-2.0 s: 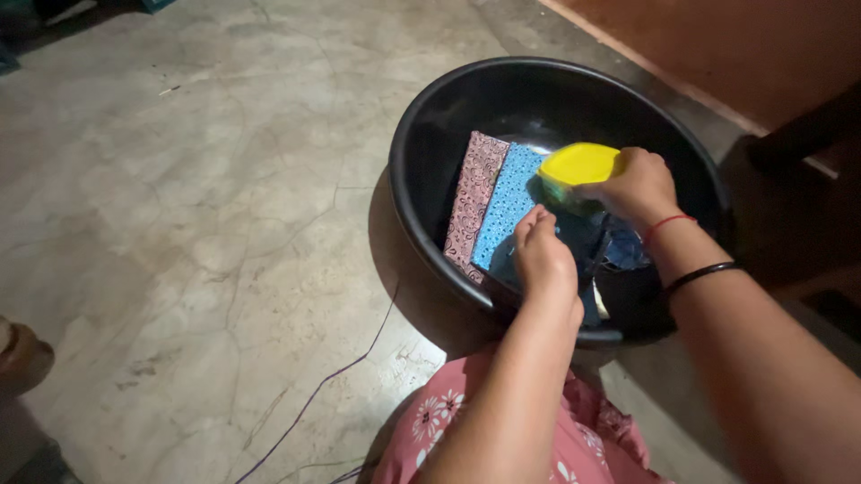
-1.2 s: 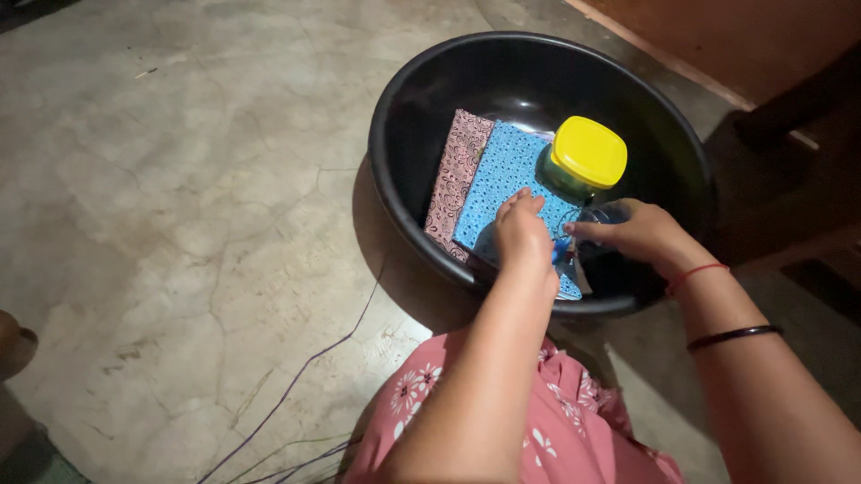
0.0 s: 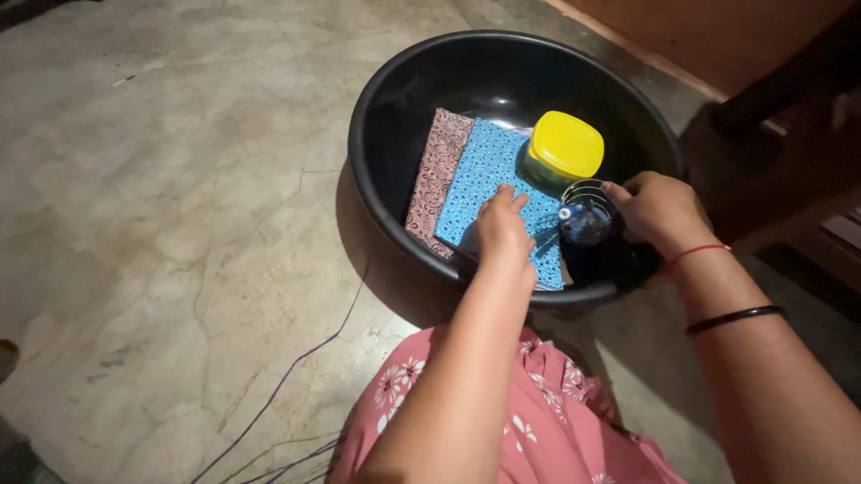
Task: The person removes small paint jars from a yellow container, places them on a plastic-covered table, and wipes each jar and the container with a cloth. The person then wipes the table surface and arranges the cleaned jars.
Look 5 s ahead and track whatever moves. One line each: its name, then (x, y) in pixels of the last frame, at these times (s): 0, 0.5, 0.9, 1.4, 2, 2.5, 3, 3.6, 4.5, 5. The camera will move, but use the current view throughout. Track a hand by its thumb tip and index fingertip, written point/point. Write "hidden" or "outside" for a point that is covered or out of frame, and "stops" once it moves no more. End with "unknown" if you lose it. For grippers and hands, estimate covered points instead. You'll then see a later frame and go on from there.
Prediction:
wire pen holder with blue pens: (585, 215) (566, 228) stops
short green crayon: hidden hidden hidden hidden hidden hidden hidden hidden (663, 219) (528, 194)
left hand: (504, 187)/(508, 187) (514, 185)/(516, 182) (574, 169)/(572, 153) outside unknown
right hand: (606, 185)/(620, 201) (622, 178)/(633, 194) (684, 177)/(686, 191) outside unknown

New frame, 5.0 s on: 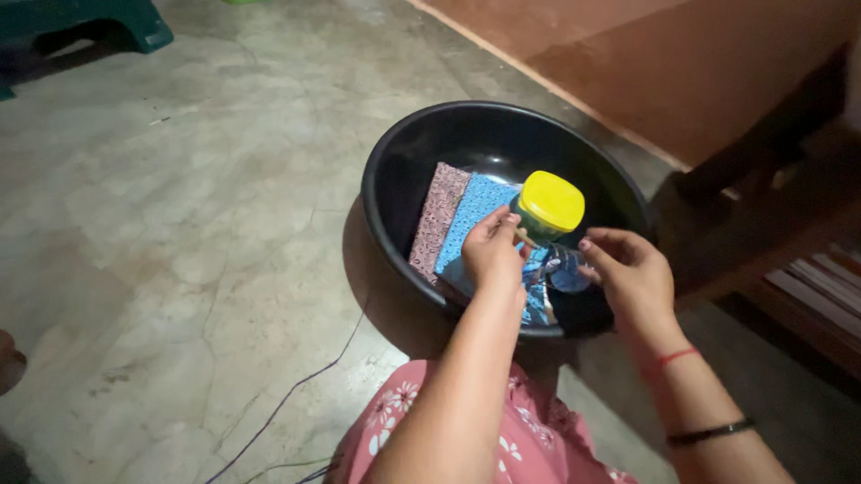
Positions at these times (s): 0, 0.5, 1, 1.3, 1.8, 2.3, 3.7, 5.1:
small yellow container of markers: (542, 218) (542, 209) (542, 199) (543, 196) (515, 185) (532, 221) (526, 229) (554, 214)
small yellow lid: (552, 200) (555, 193) (549, 186) (554, 173) (534, 169) (544, 204) (535, 210) hidden
short green crayon: (525, 238) (476, 226) (480, 229) (455, 193) hidden hidden hidden hidden
left hand: (514, 216)/(512, 206) (491, 220)/(481, 212) (497, 219)/(490, 214) (497, 226)/(502, 212) (459, 196)/(515, 195) (494, 181)/(534, 187) (482, 199)/(527, 199) (492, 206)/(520, 212)
right hand: (587, 242)/(587, 232) (525, 227)/(574, 205) (510, 198)/(568, 194) (530, 183)/(584, 182) (521, 193)/(546, 168) (528, 238)/(567, 195) (516, 241)/(544, 216) (609, 199)/(568, 203)

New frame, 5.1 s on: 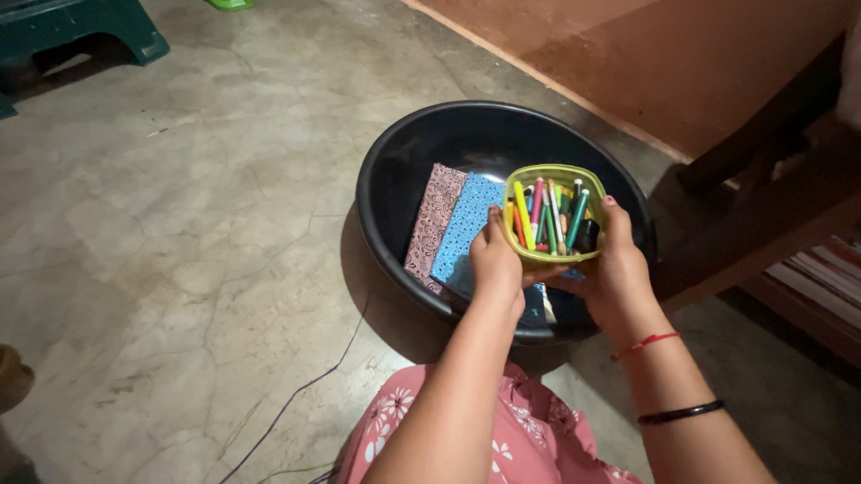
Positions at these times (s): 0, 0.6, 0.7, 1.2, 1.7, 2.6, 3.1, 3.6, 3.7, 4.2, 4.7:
small yellow container of markers: (554, 215) (549, 223) (548, 223) (539, 226) (541, 227) (534, 234) (543, 232) (547, 237) (546, 238) (553, 239) (541, 243)
small yellow lid: hidden (557, 233) (556, 233) (545, 246) (564, 219) (528, 221) (543, 222) (546, 231) (544, 232) (552, 233) (540, 237)
left hand: (490, 208)/(520, 213) (511, 190)/(499, 172) (514, 194)/(503, 172) (467, 197)/(474, 194) (492, 208)/(505, 201) (468, 196)/(513, 189) (529, 212)/(512, 194) (545, 210)/(515, 229) (545, 209)/(537, 215) (559, 214)/(551, 219) (545, 205)/(526, 218)
right hand: (610, 199)/(569, 203) (600, 208)/(566, 219) (598, 210)/(565, 218) (597, 209)/(566, 216) (612, 211)/(577, 218) (515, 264)/(522, 231) (601, 186)/(578, 204) (584, 204)/(565, 221) (585, 199)/(566, 222) (594, 198)/(572, 213) (586, 197)/(573, 225)

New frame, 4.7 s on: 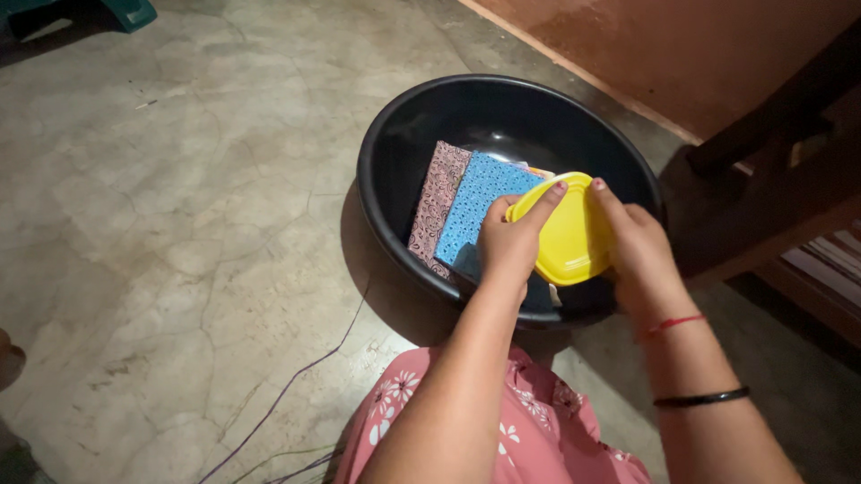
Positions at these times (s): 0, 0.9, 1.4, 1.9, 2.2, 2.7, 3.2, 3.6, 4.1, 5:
small yellow container of markers: (564, 235) (586, 181) (567, 186) (564, 206) (559, 218) (559, 218) (559, 218) (559, 218) (559, 218) hidden
small yellow lid: (565, 229) (589, 154) (573, 167) (571, 189) (570, 200) (570, 200) (570, 200) (570, 200) (570, 200) hidden
left hand: (560, 192)/(536, 205) (509, 188)/(520, 198) (509, 190)/(518, 189) (504, 189)/(517, 189) (502, 190)/(517, 190) (507, 191)/(519, 187) (556, 176)/(562, 165) (841, 109)/(812, 84) outside outside
right hand: (603, 184)/(587, 213) (625, 142)/(607, 158) (602, 159)/(601, 170) (598, 191)/(600, 195) (610, 186)/(614, 188) (597, 163)/(599, 157) (684, 141)/(671, 126) outside outside outside

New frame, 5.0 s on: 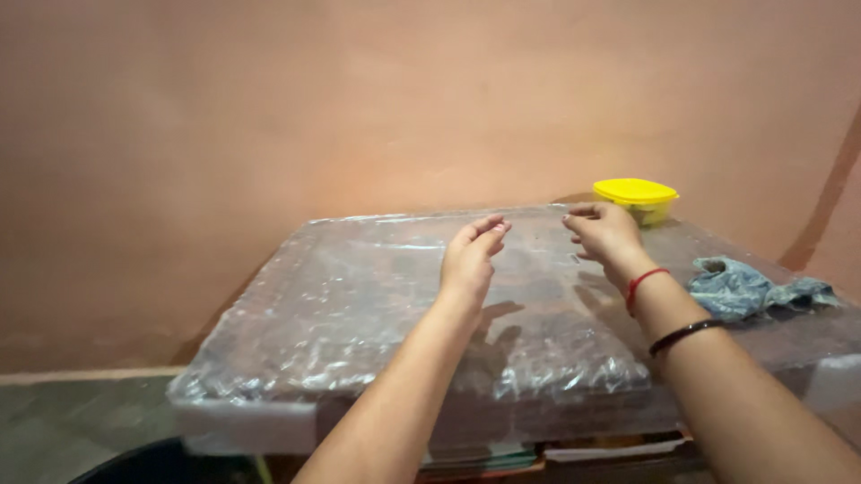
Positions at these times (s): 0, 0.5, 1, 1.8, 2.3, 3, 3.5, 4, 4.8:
large yellow container of paint jars: (638, 208) (619, 200) (631, 195) (626, 202) (621, 199) (617, 206) (620, 208) (608, 217) (494, 277)
large yellow lid: (635, 190) (618, 180) (639, 179) (629, 183) (624, 181) (619, 186) (623, 188) (610, 196) (491, 251)
left hand: (499, 227)/(502, 217) (562, 220)/(562, 214) (583, 204)/(586, 206) (576, 205)/(576, 213) (557, 203)/(559, 217) (552, 202)/(554, 214) (553, 200)/(552, 210) (541, 203)/(539, 214) (527, 306)/(451, 232)
right hand: (565, 218)/(568, 215) (615, 196)/(637, 177) (608, 214)/(637, 183) (639, 206)/(642, 185) (618, 213)/(645, 186) (635, 203)/(640, 187) (615, 209)/(651, 186) (607, 209)/(627, 194) (492, 277)/(530, 249)

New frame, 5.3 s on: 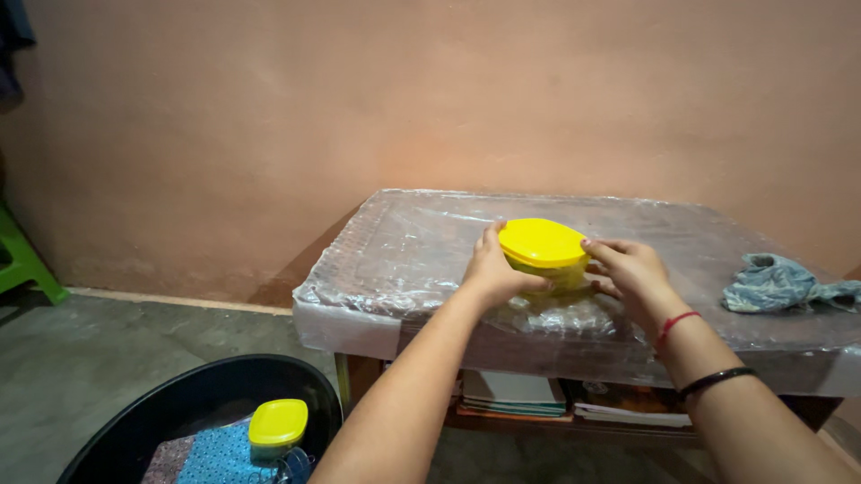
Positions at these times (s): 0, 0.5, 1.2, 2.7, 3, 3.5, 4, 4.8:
large yellow container of paint jars: (545, 268) (544, 265) (532, 263) (527, 263) (525, 264) (536, 255) stops
large yellow lid: (542, 241) (545, 236) (533, 234) (524, 237) (522, 238) (531, 206) (633, 248) (659, 264)
left hand: (546, 288)/(497, 221) (545, 273)/(476, 214) (506, 257)/(487, 222) (541, 285)/(476, 222) (540, 284)/(474, 222) (548, 289)/(477, 224) (544, 288)/(482, 219) (528, 283)/(482, 218)
right hand: (589, 242)/(585, 245) (604, 233)/(584, 233) (573, 220)/(563, 221) (528, 267)/(540, 235) (528, 266)/(540, 236) (544, 211)/(556, 212) (661, 239)/(674, 240) (562, 225)/(567, 218)

